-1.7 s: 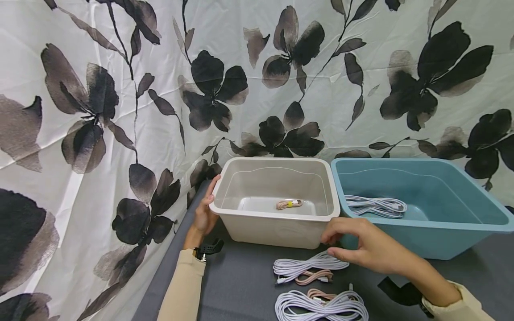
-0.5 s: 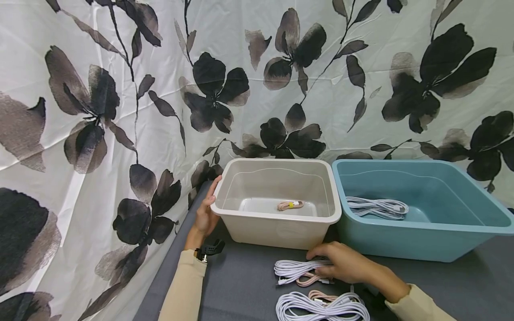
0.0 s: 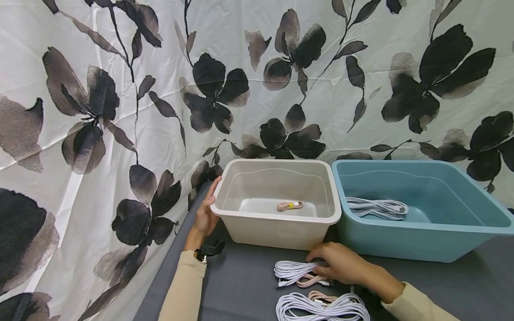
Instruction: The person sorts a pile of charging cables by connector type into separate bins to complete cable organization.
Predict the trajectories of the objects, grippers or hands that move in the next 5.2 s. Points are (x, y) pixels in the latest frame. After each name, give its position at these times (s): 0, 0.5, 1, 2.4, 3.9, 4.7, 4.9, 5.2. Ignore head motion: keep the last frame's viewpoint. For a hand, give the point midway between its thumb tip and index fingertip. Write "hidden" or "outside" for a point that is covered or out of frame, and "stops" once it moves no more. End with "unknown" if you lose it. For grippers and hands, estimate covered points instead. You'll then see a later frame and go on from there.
coiled white cable: (307, 269) (307, 269) (308, 270) (308, 261) (324, 239) (358, 190) (369, 182) (376, 175)
right hand: (316, 267) (316, 270) (316, 270) (320, 262) (341, 240) (376, 192) (384, 182) (391, 173)

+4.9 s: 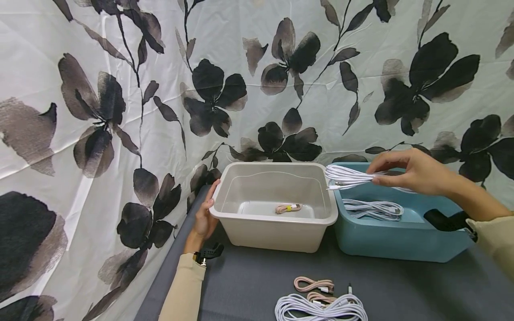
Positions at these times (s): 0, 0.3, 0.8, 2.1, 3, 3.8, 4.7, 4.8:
coiled white cable: (365, 178) (371, 172) (377, 170) (377, 208) stops
right hand: (378, 178) (384, 171) (389, 169) (387, 163) (370, 211) (329, 266) (322, 280) (321, 281)

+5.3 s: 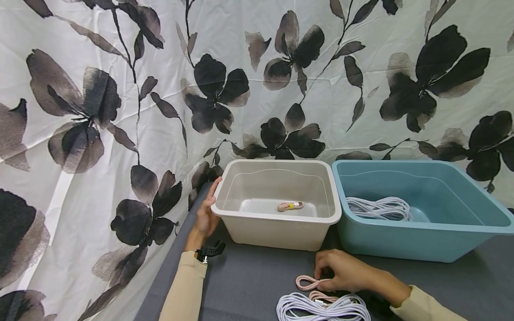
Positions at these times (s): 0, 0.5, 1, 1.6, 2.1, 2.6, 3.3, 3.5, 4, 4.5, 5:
small looped pink cable: (314, 283) (317, 277) (317, 269) (318, 260) (316, 257) (317, 242) (310, 190) (307, 178) (298, 164) (293, 160) (289, 159)
right hand: (323, 285) (325, 278) (325, 271) (326, 262) (325, 259) (326, 244) (320, 192) (316, 180) (306, 166) (301, 160) (297, 160)

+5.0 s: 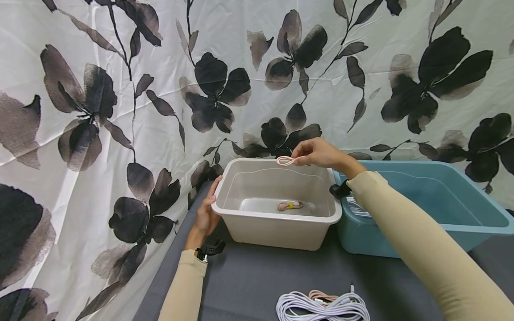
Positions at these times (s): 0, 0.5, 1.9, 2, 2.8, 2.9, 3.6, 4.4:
right hand: (299, 161) (297, 162) (328, 211) (332, 218) (335, 281) (334, 287) (330, 311) (330, 311)

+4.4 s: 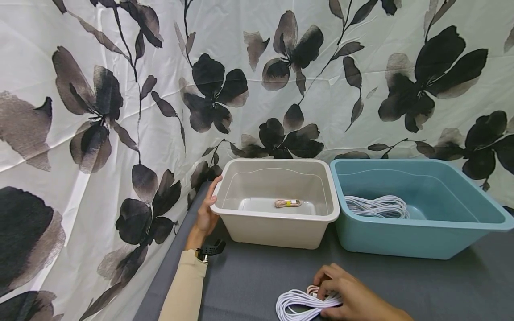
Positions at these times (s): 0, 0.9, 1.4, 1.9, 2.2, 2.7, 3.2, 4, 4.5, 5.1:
large coiled white cable: (320, 304) (319, 292) (325, 284) (332, 269) (339, 263) (361, 236) (377, 210) (391, 177) (387, 165) (383, 166)
right hand: (326, 310) (328, 295) (335, 287) (344, 272) (352, 265) (374, 239) (389, 211) (404, 177) (397, 165) (392, 164)

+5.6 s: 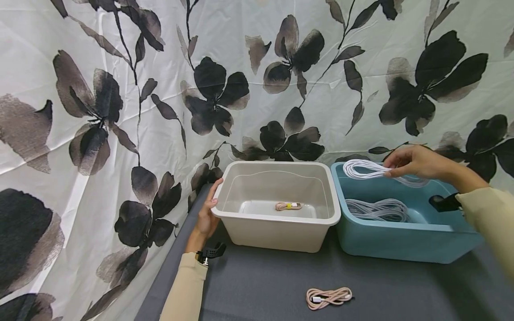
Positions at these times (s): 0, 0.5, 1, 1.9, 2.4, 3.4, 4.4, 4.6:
large coiled white cable: (384, 172) (382, 177) (377, 205) stops
right hand: (392, 172) (391, 171) (392, 167) (367, 212) (345, 260) (336, 297) (331, 298) (331, 296)

